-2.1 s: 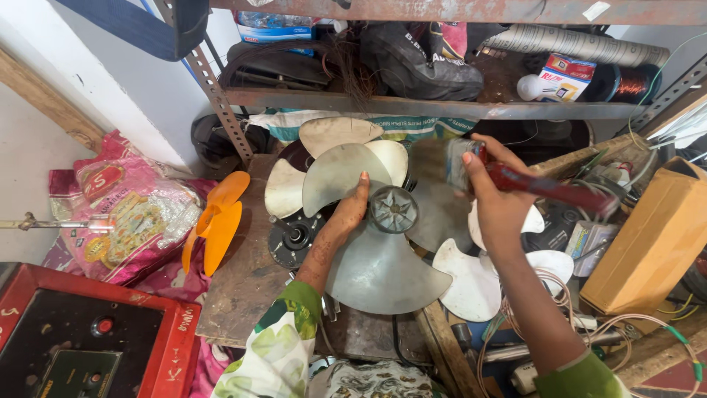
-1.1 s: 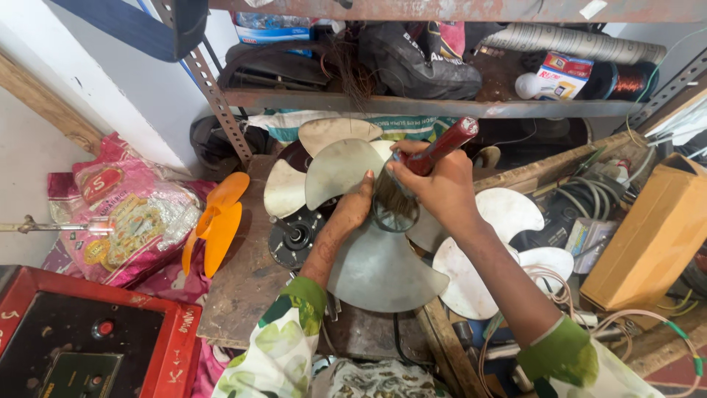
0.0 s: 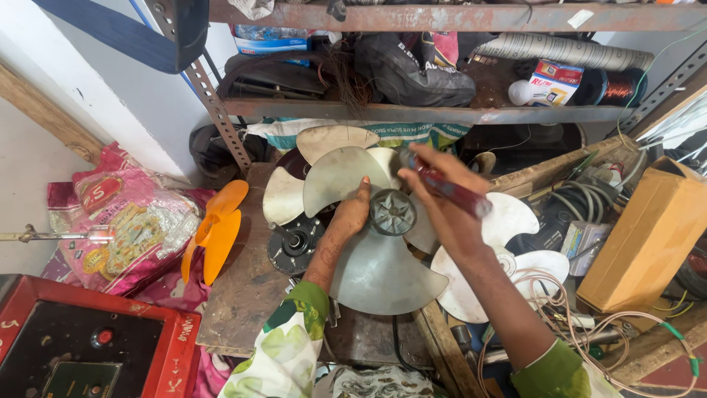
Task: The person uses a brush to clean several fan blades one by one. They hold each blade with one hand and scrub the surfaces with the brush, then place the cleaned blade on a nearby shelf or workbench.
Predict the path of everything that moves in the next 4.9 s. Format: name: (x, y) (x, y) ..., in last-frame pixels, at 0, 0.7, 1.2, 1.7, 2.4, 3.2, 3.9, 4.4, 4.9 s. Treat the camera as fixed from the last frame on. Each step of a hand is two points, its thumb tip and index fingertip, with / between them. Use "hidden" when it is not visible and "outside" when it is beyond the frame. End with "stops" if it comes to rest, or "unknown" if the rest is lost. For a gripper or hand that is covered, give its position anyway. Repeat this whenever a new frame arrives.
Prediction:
gray three-blade fan propeller: (391, 212) (396, 219) (397, 221) (390, 224) (192, 243) (417, 177) (474, 69) (487, 75) (485, 79)
paintbrush with dark red handle: (433, 180) (466, 174) (450, 210) (458, 225) (510, 199) (505, 221) (578, 228) (576, 221) (560, 136)
left hand: (367, 175)/(359, 195) (366, 184)/(357, 206) (365, 189)/(358, 200) (363, 190)/(355, 212) (133, 247)/(169, 235) (389, 156)/(394, 163) (458, 57)/(466, 78) (479, 71)/(479, 85) (481, 87)/(479, 100)
right hand: (402, 174)/(414, 146) (437, 172)/(448, 147) (423, 193)/(429, 167) (412, 237)/(409, 209) (498, 209)/(503, 193) (494, 225)/(497, 205) (550, 224)/(561, 206) (550, 213)/(560, 191) (541, 125)/(536, 118)

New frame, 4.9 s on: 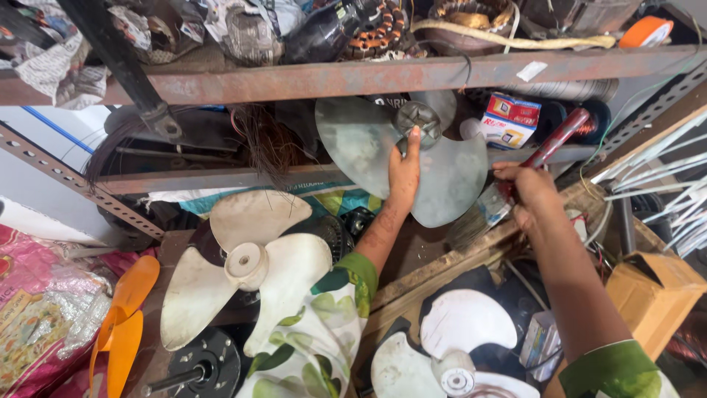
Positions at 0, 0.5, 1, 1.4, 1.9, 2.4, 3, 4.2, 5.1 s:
gray three-blade fan propeller: (419, 122) (440, 119) (454, 124) (454, 125) (453, 114) stops
small white three-blade fan propeller: (455, 376) (455, 376) (455, 376) (455, 376) (451, 347) (381, 293) (380, 306) (385, 301) (382, 308)
paintbrush with dark red handle: (517, 180) (484, 154) (487, 140) (509, 148) (532, 178) (484, 196) (495, 251) (440, 262) (442, 312)
left hand: (418, 123)/(420, 133) (421, 62)/(406, 54) (447, 135)/(419, 103) (447, 149)/(415, 113) (447, 290)/(455, 269) (326, 252)/(322, 236) (332, 281)/(315, 267) (338, 276)/(326, 261) (341, 274)/(326, 258)
right hand: (493, 167)/(487, 156) (467, 126)/(472, 124) (476, 95)/(498, 86) (500, 123)/(500, 122) (530, 148)/(518, 155) (512, 157)/(468, 173) (469, 249)/(483, 230) (442, 271)/(434, 253) (422, 308)/(417, 296)

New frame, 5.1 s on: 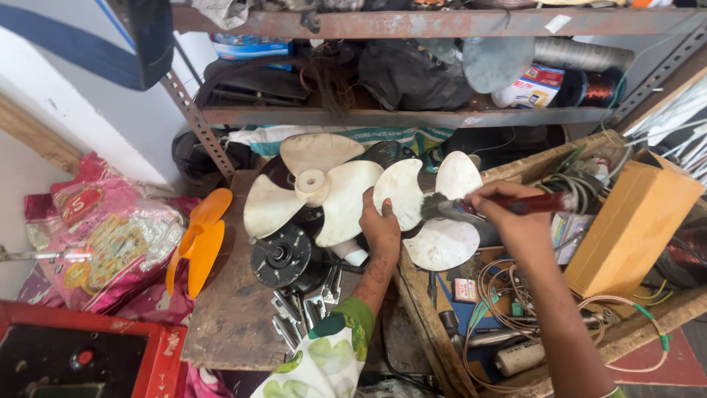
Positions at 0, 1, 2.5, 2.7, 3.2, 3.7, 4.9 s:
small white three-blade fan propeller: (433, 210) (439, 207) (439, 208) (440, 205) (441, 206) (440, 207) (448, 219)
paintbrush with dark red handle: (492, 206) (460, 285) (482, 258) (479, 232) (526, 226) (518, 264) (488, 282)
left hand: (388, 201)/(374, 187) (388, 195)/(375, 181) (390, 191)/(376, 177) (391, 189)/(377, 175) (393, 192)/(378, 178) (393, 193)/(377, 181) (402, 197)/(390, 183)
right hand: (473, 203)/(468, 194) (448, 278)/(442, 267) (459, 253)/(451, 251) (453, 231)/(448, 230) (501, 225)/(487, 222) (493, 271)/(484, 272) (472, 283)/(467, 283)

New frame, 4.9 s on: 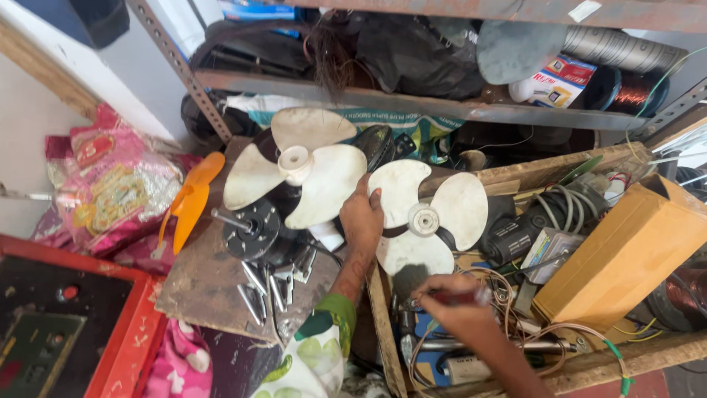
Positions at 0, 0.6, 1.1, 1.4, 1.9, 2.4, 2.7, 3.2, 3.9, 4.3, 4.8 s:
paintbrush with dark red handle: (436, 294) (437, 219) (436, 203) (460, 183) (485, 136) (454, 166) (438, 183) (433, 169) (440, 168) (438, 161) (440, 159)
left hand: (376, 192)/(367, 175) (371, 187)/(369, 177) (370, 179)/(373, 169) (370, 180)/(374, 170) (368, 166)/(377, 176) (365, 164)/(374, 177) (354, 162)/(377, 176) (362, 163)/(371, 174) (370, 164)/(372, 173) stops
right hand: (420, 292)/(417, 291) (414, 223)/(410, 220) (413, 204)/(410, 204) (444, 181)/(435, 186) (464, 121)/(458, 124) (431, 155)/(430, 146) (416, 175)/(411, 170) (413, 165)/(411, 162) (423, 148)/(427, 148) stops

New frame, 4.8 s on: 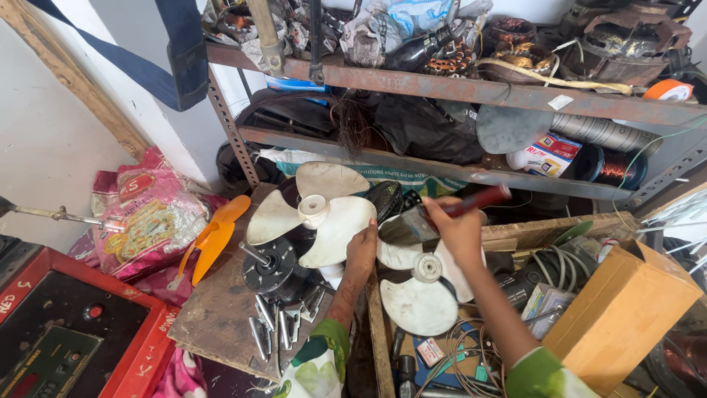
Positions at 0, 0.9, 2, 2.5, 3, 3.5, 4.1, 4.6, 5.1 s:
small white three-blade fan propeller: (428, 268) (427, 270) (428, 268) (427, 269) (430, 249) (432, 246) (427, 251) (428, 255) (434, 248)
paintbrush with dark red handle: (442, 214) (448, 221) (449, 209) (436, 219) (548, 220) (558, 235) (502, 261) (479, 295) (477, 240)
left hand: (376, 216)/(379, 226) (392, 249)/(381, 226) (393, 250)/(384, 223) (393, 249)/(383, 224) (387, 236)/(379, 213) (396, 283)/(413, 283) (430, 286)/(396, 248) (447, 315)/(407, 255) (458, 311)/(415, 250)
right hand: (427, 200)/(431, 204) (432, 211)/(436, 215) (429, 206)/(431, 201) (416, 216)/(420, 208) (532, 187)/(538, 191) (546, 209)/(549, 213) (484, 242)/(484, 242) (460, 288)/(466, 264) (462, 240)/(466, 220)

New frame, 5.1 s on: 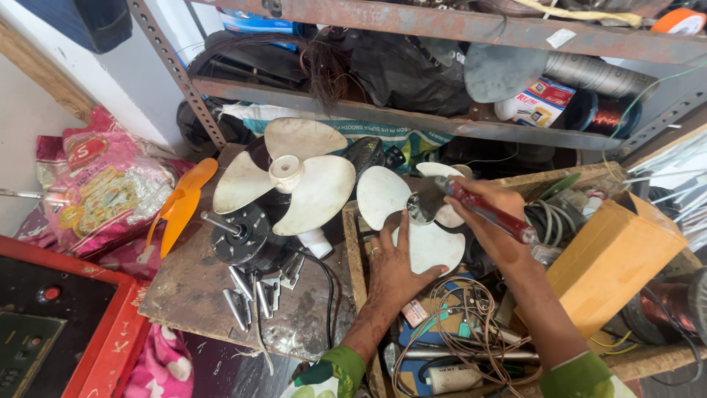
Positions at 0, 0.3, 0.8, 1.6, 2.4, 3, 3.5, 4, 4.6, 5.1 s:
small white three-blade fan propeller: (420, 209) (424, 211) (424, 206) (422, 207) (423, 207) (423, 207) (432, 210) (434, 205) (426, 205) (425, 205)
paintbrush with dark red handle: (466, 200) (480, 200) (481, 206) (475, 177) (481, 173) (460, 215) (499, 242) (500, 233) (559, 199) (503, 203)
left hand: (444, 273)/(400, 212) (456, 280)/(402, 217) (429, 278)/(404, 218) (433, 271)/(402, 216) (443, 281)/(399, 219) (425, 274)/(404, 219) (423, 270)/(405, 223) (422, 261)/(411, 228) (408, 250)/(393, 220) (406, 246)/(388, 219)
right hand: (451, 200)/(455, 178) (453, 208)/(463, 189) (460, 190)/(471, 169) (453, 179)/(468, 169) (456, 176)/(469, 164) (438, 217)/(446, 196) (472, 246)/(476, 220) (477, 240)/(476, 216) (523, 204)/(531, 185) (480, 214)/(484, 199)

